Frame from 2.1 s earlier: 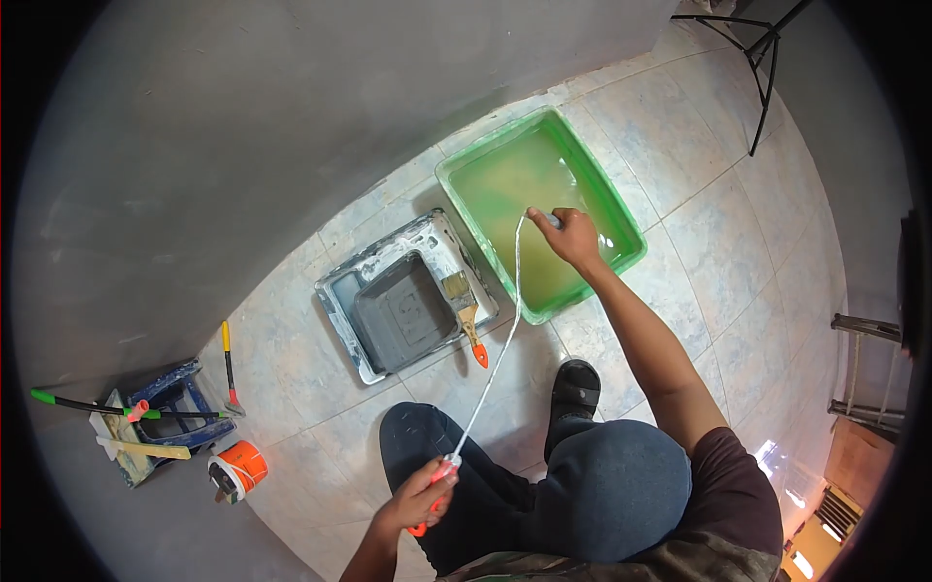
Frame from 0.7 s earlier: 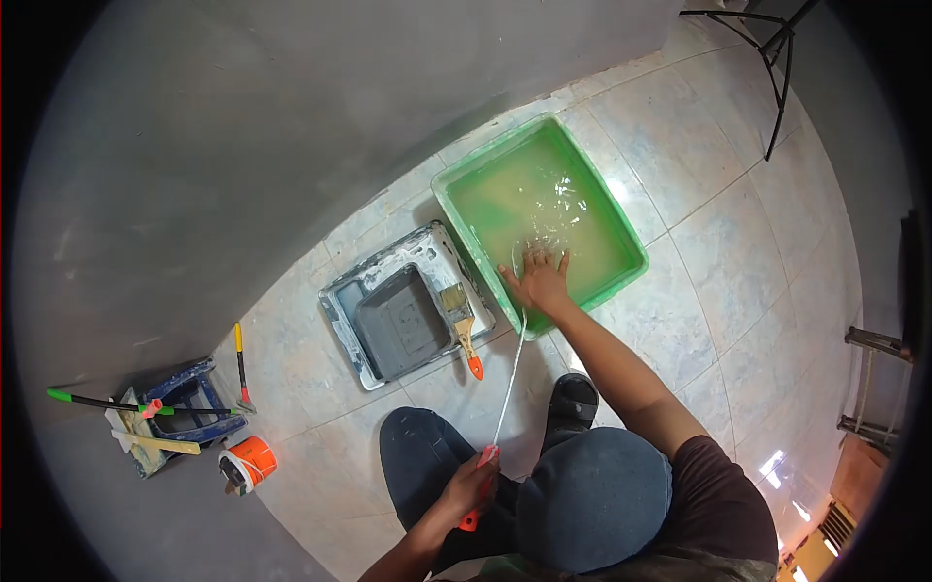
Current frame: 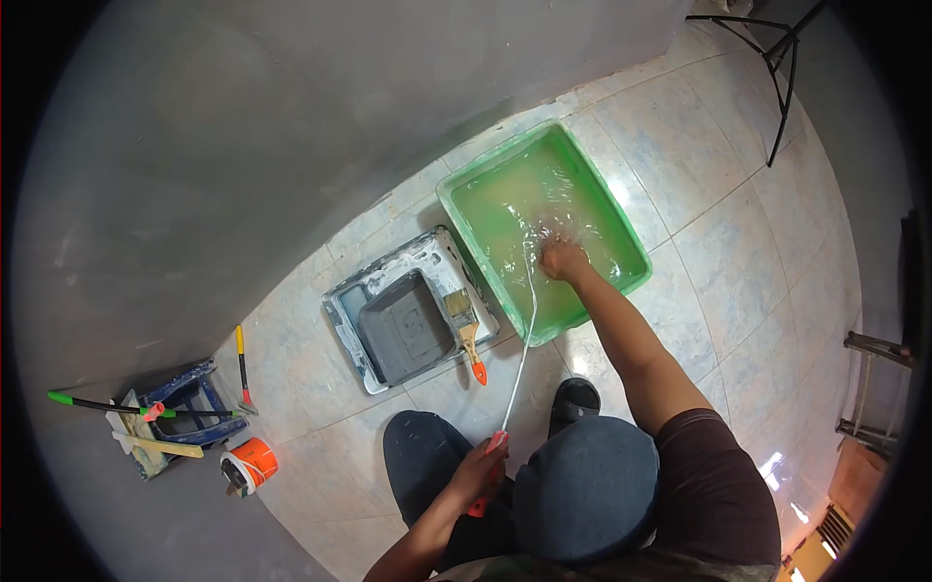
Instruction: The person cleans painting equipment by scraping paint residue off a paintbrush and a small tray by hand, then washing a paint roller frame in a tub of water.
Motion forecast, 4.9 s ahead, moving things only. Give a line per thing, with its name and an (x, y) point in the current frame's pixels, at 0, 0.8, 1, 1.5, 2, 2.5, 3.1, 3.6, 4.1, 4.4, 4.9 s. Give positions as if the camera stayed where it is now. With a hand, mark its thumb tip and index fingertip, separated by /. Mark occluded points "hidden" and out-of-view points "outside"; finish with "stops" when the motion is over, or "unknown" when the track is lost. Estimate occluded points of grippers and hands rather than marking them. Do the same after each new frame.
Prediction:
long paint roller with orange handle: (518, 371) (520, 399) (509, 396) (499, 403) (492, 395) (480, 394) (492, 386) (487, 383) (490, 387) (496, 389) (503, 396)
left hand: (505, 444)/(509, 454) (488, 494)/(491, 504) (476, 490)/(480, 500) (463, 498)/(468, 506) (446, 498)/(451, 504) (435, 495)/(444, 505) (454, 486)/(458, 492) (451, 483)/(452, 489) (452, 485)/(454, 491) (453, 488)/(457, 494) (460, 496)/(460, 501)
right hand: (544, 255)/(547, 254) (551, 259)/(550, 250) (546, 255)/(542, 247) (523, 243)/(536, 253) (545, 248)/(534, 244) (527, 243)/(531, 250) (567, 210)/(568, 242) (554, 229)/(549, 238) (551, 228)/(544, 232) (546, 234)/(553, 240) (541, 243)/(546, 231)

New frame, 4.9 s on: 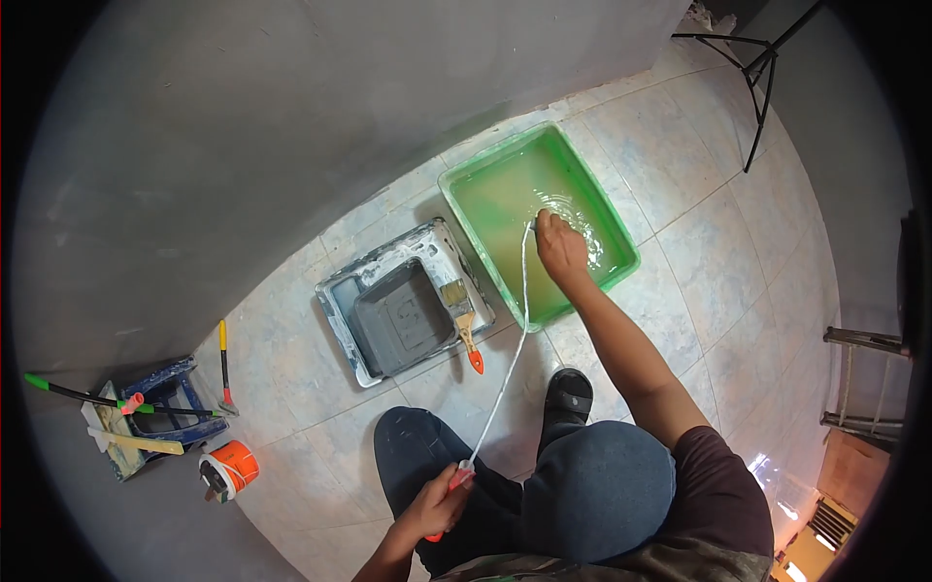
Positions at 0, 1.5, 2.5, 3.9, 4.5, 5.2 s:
long paint roller with orange handle: (508, 375) (515, 374) (508, 377) (497, 372) (407, 404) (235, 359)
left hand: (468, 481)/(468, 487) (475, 482)/(468, 480) (463, 494)/(462, 491) (453, 492)/(456, 492) (372, 511)/(384, 516) (180, 468)/(169, 454)
right hand: (539, 232)/(543, 222) (531, 215)/(551, 231) (532, 243)/(539, 205) (554, 243)/(554, 217) (557, 275)/(555, 238) (528, 302)/(525, 270)

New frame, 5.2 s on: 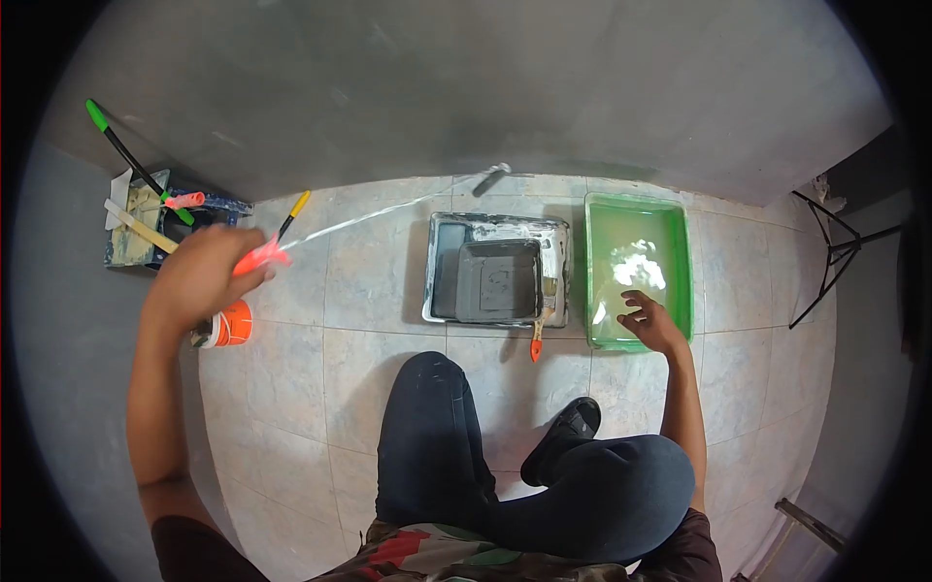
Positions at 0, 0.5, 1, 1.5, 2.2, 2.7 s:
long paint roller with orange handle: (364, 218) (451, 175) (504, 130) (505, 122) (508, 129) (508, 129)
left hand: (261, 269)/(254, 248) (398, 149)/(419, 129) (496, 70)/(490, 69) (506, 64)/(505, 62) (456, 297)/(447, 293) (451, 305)/(447, 301)
right hand: (620, 318)/(626, 295) (635, 323)/(644, 300) (637, 330)/(646, 309) (633, 326)/(639, 307) (547, 323)/(553, 311) (531, 337)/(536, 345)

